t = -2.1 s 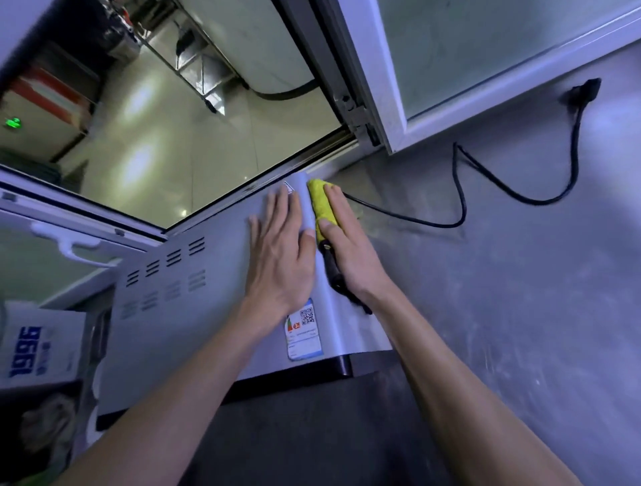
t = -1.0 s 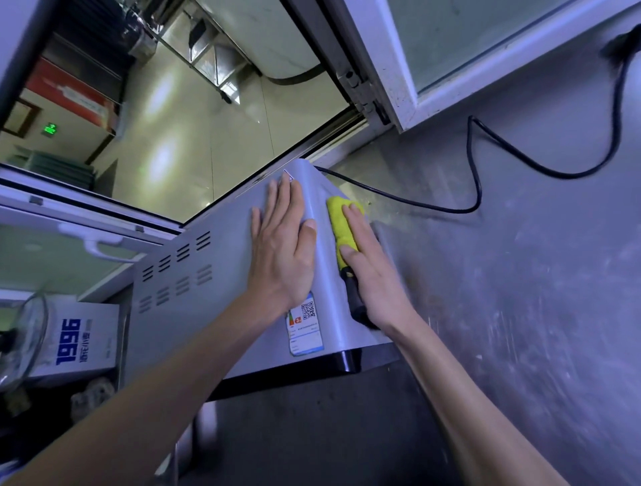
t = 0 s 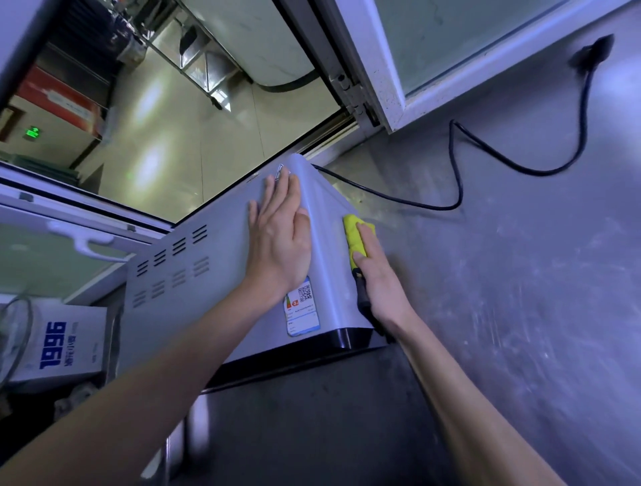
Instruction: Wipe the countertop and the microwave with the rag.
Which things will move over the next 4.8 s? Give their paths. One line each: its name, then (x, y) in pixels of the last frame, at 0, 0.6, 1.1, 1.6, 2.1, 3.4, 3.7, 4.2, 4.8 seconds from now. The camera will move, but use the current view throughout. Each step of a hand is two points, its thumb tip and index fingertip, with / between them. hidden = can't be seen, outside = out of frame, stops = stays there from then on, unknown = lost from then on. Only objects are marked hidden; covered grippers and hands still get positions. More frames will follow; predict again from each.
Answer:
yellow and black rag: (358, 251) (373, 307) (365, 250) (327, 190) (338, 200) (374, 306) (381, 325) (332, 423) outside
left hand: (295, 210)/(292, 173) (294, 211)/(291, 174) (294, 211)/(288, 172) (295, 212)/(292, 175) (295, 213)/(290, 174) (298, 215)/(301, 200) (315, 268)/(316, 255) (257, 403)/(263, 365) outside/(178, 479)
right hand: (355, 253)/(357, 222) (375, 313)/(379, 275) (367, 252)/(368, 226) (328, 187)/(320, 163) (340, 198)/(339, 177) (367, 307)/(371, 272) (372, 327)/(371, 294) (321, 432)/(333, 387) outside

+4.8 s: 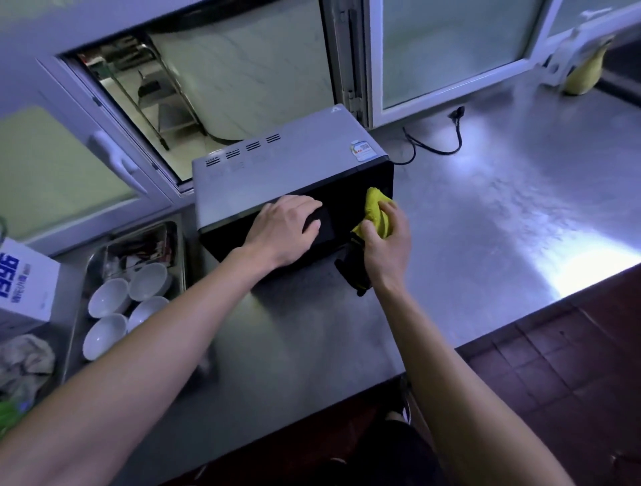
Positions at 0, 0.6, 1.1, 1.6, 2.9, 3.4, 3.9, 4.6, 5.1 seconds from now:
yellow and black rag: (371, 222) (378, 192) (352, 193) (341, 202) (382, 209) (385, 206) (382, 203) (360, 191) (363, 225)
left hand: (316, 219)/(318, 201) (324, 194)/(328, 178) (290, 197)/(297, 184) (275, 203)/(285, 195) (359, 164)/(378, 153) (360, 163)/(378, 153) (359, 163)/(378, 152) (355, 158)/(367, 156) (339, 172)/(358, 162)
right hand: (367, 223)/(377, 202) (373, 194)/(386, 177) (345, 196)/(361, 182) (332, 202)/(362, 193) (377, 209)/(397, 209) (382, 203)/(400, 206) (377, 204)/(397, 203) (349, 190)/(374, 186) (357, 225)/(376, 225)

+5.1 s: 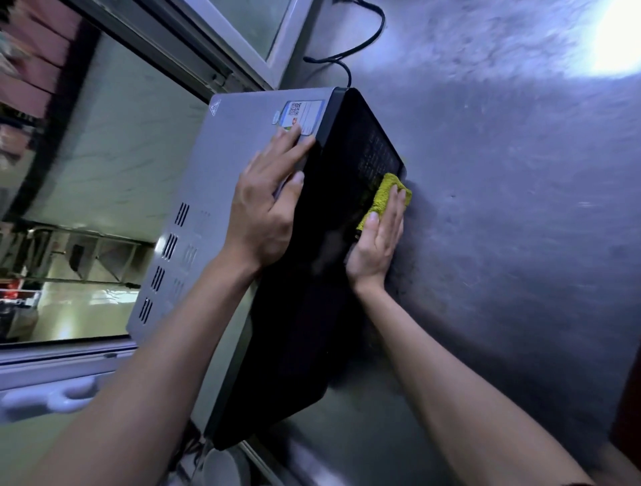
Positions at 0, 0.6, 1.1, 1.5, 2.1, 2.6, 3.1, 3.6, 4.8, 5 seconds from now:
yellow and black rag: (383, 204) (324, 216) (374, 235) (352, 238) (360, 257) (332, 262) (335, 270) (329, 269) (291, 332) (316, 321)
left hand: (297, 178)/(308, 138) (283, 199)/(295, 175) (279, 213)/(287, 177) (278, 213)/(288, 176) (272, 220)/(282, 189) (273, 228)/(285, 193) (264, 253)/(276, 215) (263, 255)/(277, 217) (259, 296)/(267, 252) (259, 294)/(269, 250)
right hand: (377, 213)/(396, 189) (309, 231)/(334, 190) (366, 247)/(387, 223) (339, 252)/(363, 221) (347, 270)/(370, 241) (309, 276)/(342, 240) (322, 289)/(346, 252) (314, 287)/(339, 251) (268, 357)/(295, 310) (299, 342)/(320, 302)

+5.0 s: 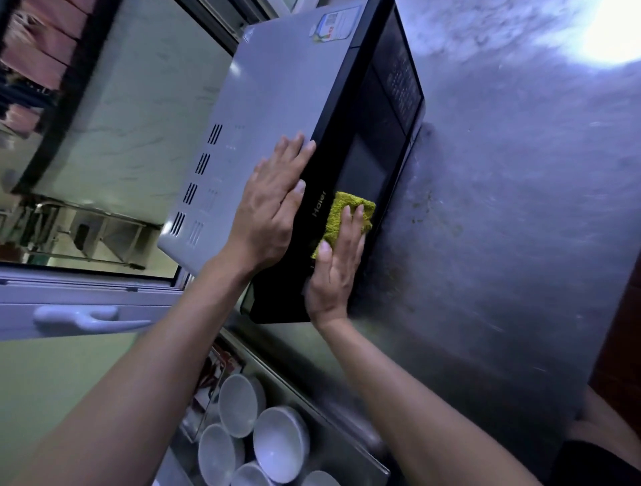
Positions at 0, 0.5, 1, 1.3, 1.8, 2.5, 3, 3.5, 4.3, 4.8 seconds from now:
yellow and black rag: (344, 224) (331, 222) (362, 232) (337, 249) (319, 268) (316, 263) (377, 253) (404, 263) (364, 348) (369, 341)
left hand: (297, 183)/(308, 142) (296, 181)/(307, 141) (296, 180)/(307, 141) (289, 205)/(300, 167) (277, 215)/(288, 178) (277, 212)/(286, 177) (279, 216)/(282, 188) (315, 320)/(315, 288) (362, 400)/(356, 378) (385, 355)/(365, 331)
right hand: (328, 242)/(347, 210) (310, 241)/(336, 205) (349, 245)/(372, 219) (319, 266)/(347, 235) (305, 288)/(327, 256) (301, 277)/(326, 246) (376, 267)/(367, 228) (400, 288)/(372, 265) (362, 352)/(342, 341) (306, 349)/(294, 339)

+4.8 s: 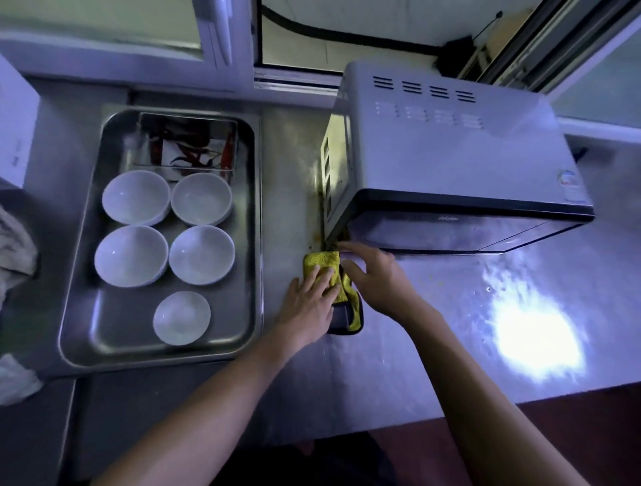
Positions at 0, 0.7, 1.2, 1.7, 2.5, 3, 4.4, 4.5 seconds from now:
yellow and black rag: (332, 291) (318, 289) (306, 265) (305, 198) (305, 197) (302, 219) (326, 302) (329, 311)
left hand: (331, 307)/(335, 283) (333, 306)/(318, 274) (315, 265)/(308, 239) (325, 215)/(313, 181) (323, 211)/(312, 180) (317, 225)/(309, 197) (333, 304)/(322, 278) (338, 314)/(327, 287)
right hand: (345, 258)/(338, 243) (358, 164)/(352, 141) (358, 161)/(357, 124) (362, 159)/(367, 125) (361, 160)/(368, 124) (360, 161)/(369, 126) (363, 162)/(367, 143) (372, 160)/(370, 157)

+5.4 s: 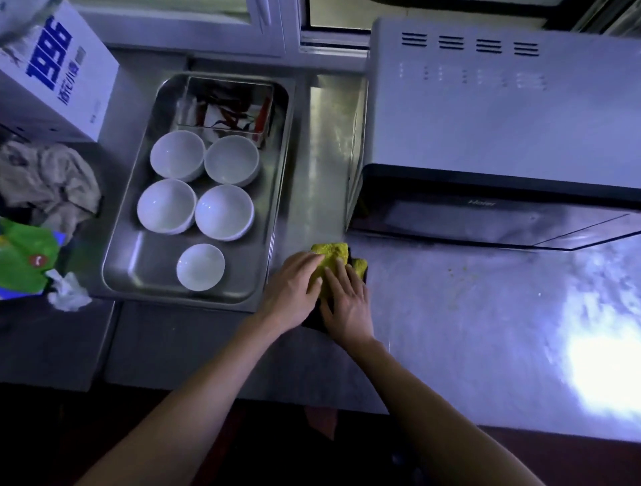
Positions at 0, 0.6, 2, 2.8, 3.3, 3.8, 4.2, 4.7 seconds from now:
yellow and black rag: (333, 279) (341, 270) (566, 296) (417, 281) (448, 286) (556, 296) (480, 323) (523, 325)
left hand: (317, 277)/(320, 255) (325, 243)/(333, 217) outside (609, 200)/outside (609, 200)/outside (607, 200)/outside (609, 206)/outside outside
right hand: (324, 300)/(326, 271) (313, 269)/(327, 235) (545, 288)/(559, 267) (390, 276)/(410, 250) (424, 288)/(435, 257) (535, 286)/(550, 266) (450, 317)/(470, 291) (496, 318)/(514, 293)

